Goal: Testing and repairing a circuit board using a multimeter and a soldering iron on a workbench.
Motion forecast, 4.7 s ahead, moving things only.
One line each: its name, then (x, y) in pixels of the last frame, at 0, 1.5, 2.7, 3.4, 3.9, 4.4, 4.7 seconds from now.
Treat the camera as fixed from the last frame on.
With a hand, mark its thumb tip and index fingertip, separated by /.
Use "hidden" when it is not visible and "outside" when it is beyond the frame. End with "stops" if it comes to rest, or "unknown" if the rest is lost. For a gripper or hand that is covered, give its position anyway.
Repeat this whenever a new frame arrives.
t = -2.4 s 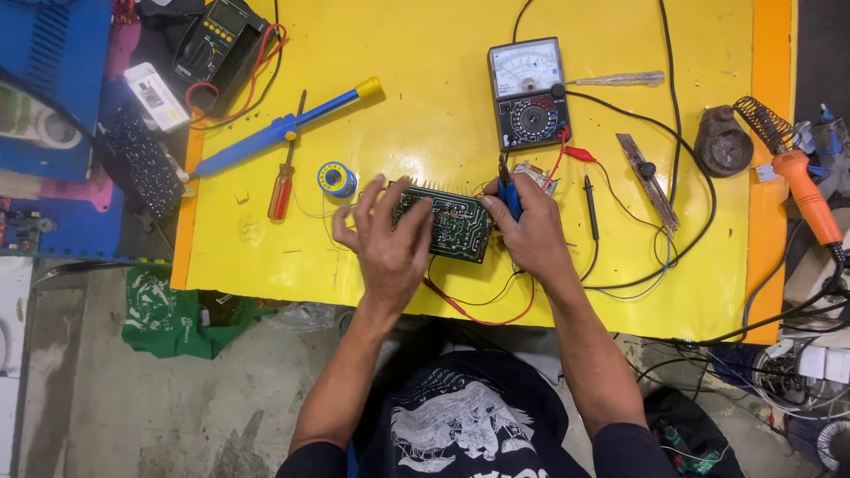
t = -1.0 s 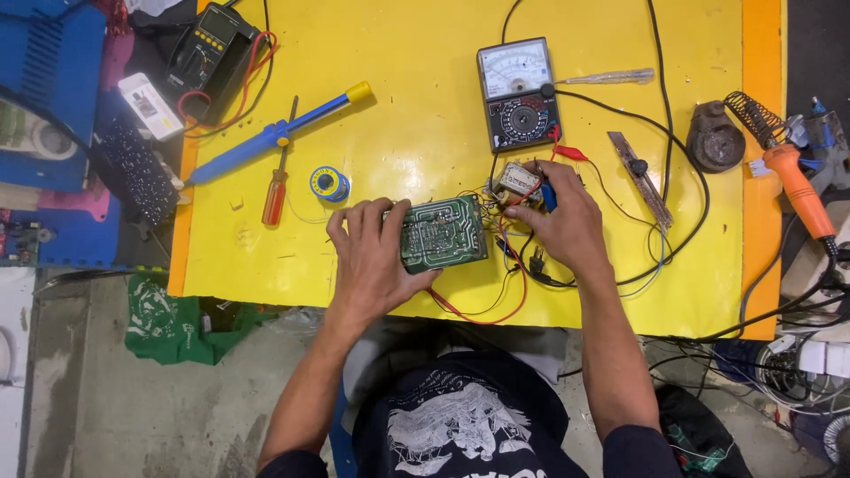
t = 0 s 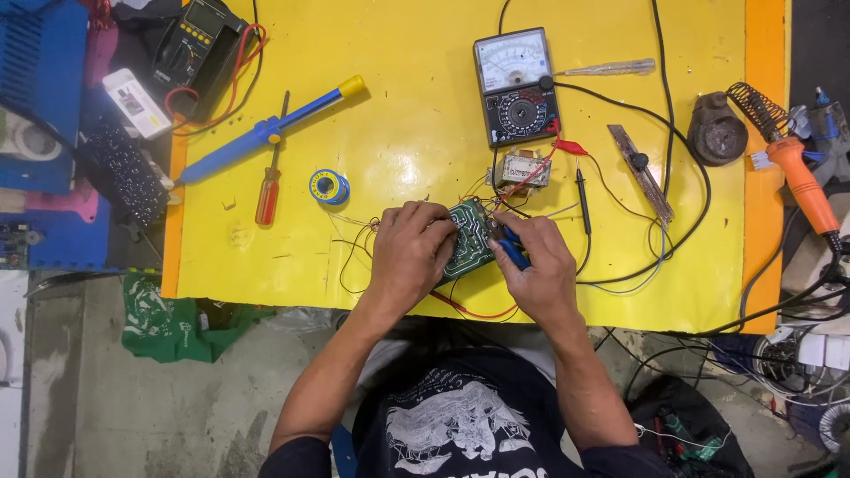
left hand: (454, 235)/(455, 231) (459, 228)/(460, 221) (468, 227)/(469, 223) stops

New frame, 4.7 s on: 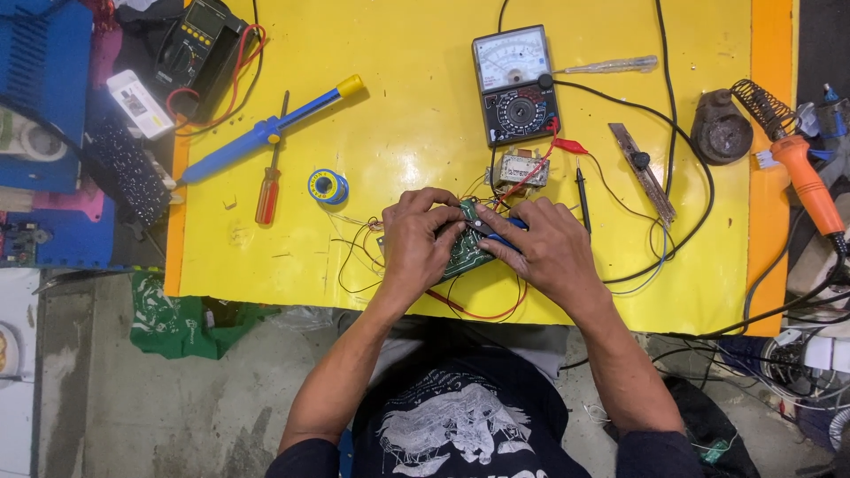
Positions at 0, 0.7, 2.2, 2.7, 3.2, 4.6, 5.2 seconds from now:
blue-handled wire cutters: (497, 234) (496, 236) (570, 225) stops
orange soldering iron: (800, 170) (800, 170) (800, 170) (757, 224) (711, 282) (562, 254) (571, 254)
left hand: (461, 223)/(466, 219) (467, 224)/(466, 219) (469, 216)/(467, 219) (347, 189)/(351, 184) (423, 335)/(407, 337) (442, 224)/(439, 225) (455, 235)/(453, 236)
right hand: (483, 244)/(478, 214) (485, 246)/(481, 221) (761, 187)/(756, 179) (808, 233)/(798, 217) (731, 304)/(745, 278) (572, 249)/(563, 239) (582, 251)/(573, 241)

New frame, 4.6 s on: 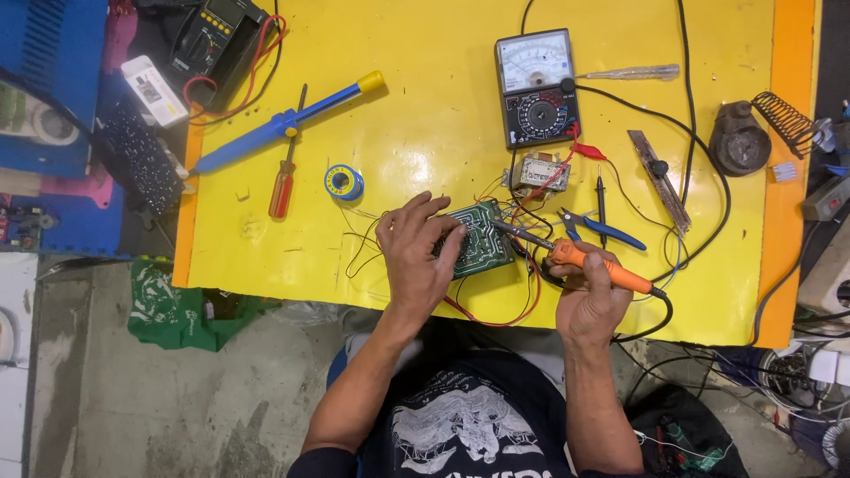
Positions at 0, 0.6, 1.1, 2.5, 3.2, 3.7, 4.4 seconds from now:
left hand: (463, 225)/(459, 226) (475, 237)/(473, 238) (475, 237)/(473, 238) (476, 235)/(472, 234) (476, 234)/(472, 234) (477, 233)/(474, 232) (395, 211)/(398, 208)
right hand: (591, 255)/(581, 245) (598, 257)/(589, 247) (595, 257)/(587, 247) (595, 257)/(587, 251) (595, 255)/(587, 247) (595, 255)/(587, 246) (545, 272)/(563, 248)

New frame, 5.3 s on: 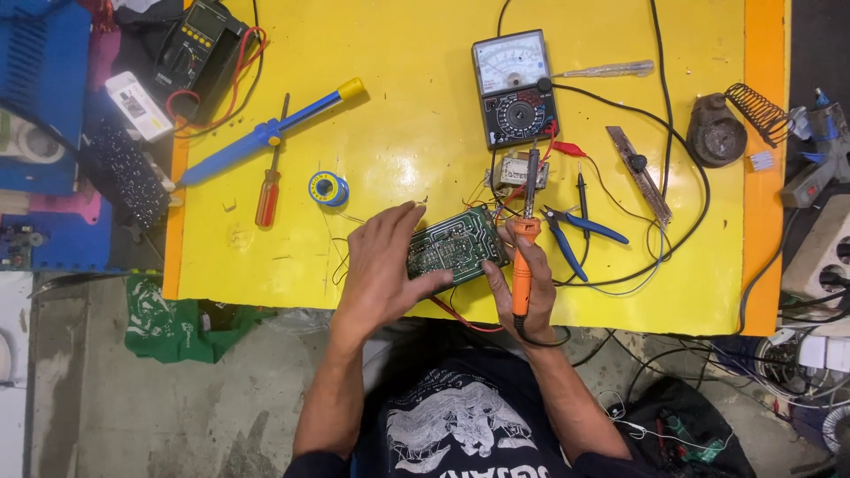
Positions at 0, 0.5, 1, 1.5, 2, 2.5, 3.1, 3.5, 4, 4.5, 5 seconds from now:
orange soldering iron: (523, 247) (502, 236) (499, 228) (494, 231) (492, 232) (486, 240) (486, 241) (489, 241) (493, 233) (498, 238) (515, 216)
left hand: (454, 281)/(424, 211) (463, 279)/(444, 222) (469, 229)/(465, 225) (459, 235)/(458, 230) (456, 233)/(455, 228) (452, 233)/(452, 227) (455, 231)/(452, 224) (449, 231)/(444, 214) (463, 277)/(465, 243) (455, 268)/(467, 239) (449, 249)/(467, 244)
right hand: (486, 264)/(521, 236) (482, 251)/(489, 230) (481, 242)/(490, 215) (482, 243)/(482, 224) (481, 242)/(479, 227) (477, 248)/(469, 235) (478, 249)/(471, 239) (477, 250)/(471, 239) (481, 243)/(480, 228) (481, 251)/(486, 234) (488, 230)/(504, 204)

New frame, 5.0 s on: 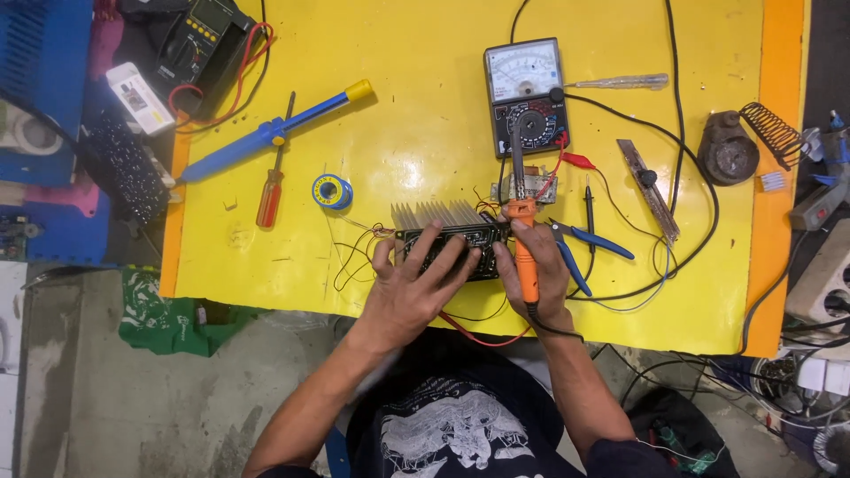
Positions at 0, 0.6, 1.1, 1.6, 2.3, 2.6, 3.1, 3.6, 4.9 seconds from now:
green circuit board: (449, 250) (445, 228) (450, 218) (447, 211) (446, 203) (446, 202) (446, 205) (450, 206) (457, 203)
orange soldering iron: (523, 231) (509, 221) (521, 222) (517, 220) (513, 225) (509, 227) (512, 230) (523, 233) (551, 293)
left hand: (455, 262)/(474, 257) (443, 252)/(383, 204) (471, 231)/(404, 176) (461, 222)/(374, 177) (465, 218)/(371, 174) (466, 219)/(367, 175) (468, 228)/(370, 179) (472, 224)/(388, 179) (482, 227)/(410, 175)
right hand: (495, 244)/(513, 219) (490, 239)/(505, 212) (491, 239)/(516, 210) (488, 237)/(510, 209) (486, 236)/(505, 212) (485, 240)/(501, 218) (483, 240)/(501, 220) (494, 243)/(514, 223) (539, 302)/(542, 287)

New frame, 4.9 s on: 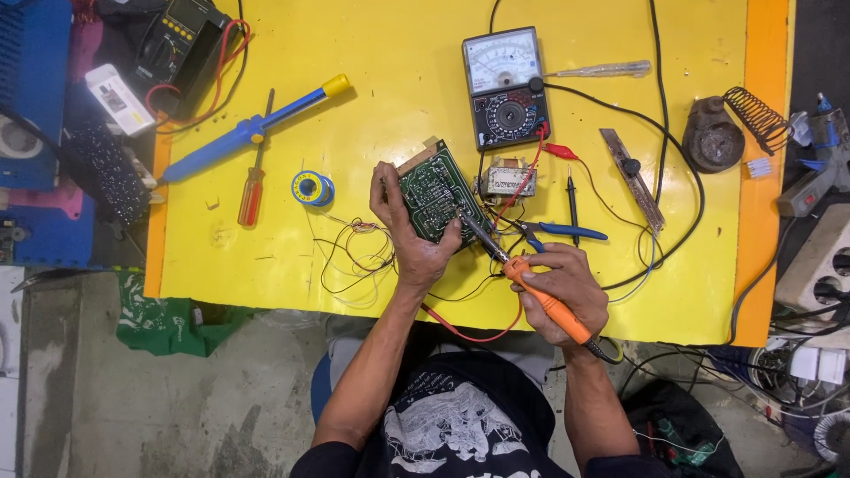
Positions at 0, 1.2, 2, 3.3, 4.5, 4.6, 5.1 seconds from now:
orange soldering iron: (531, 283) (530, 283) (540, 281) (501, 219) (537, 279) stops
left hand: (463, 218)/(388, 166) (462, 218)/(387, 167) (458, 212)/(380, 156) (449, 227)/(456, 216) (452, 231)/(464, 221) stops
right hand: (520, 292)/(522, 276) (520, 290)/(518, 279) (532, 289)/(533, 274) (478, 234)/(491, 208) (533, 292)/(528, 275) stops

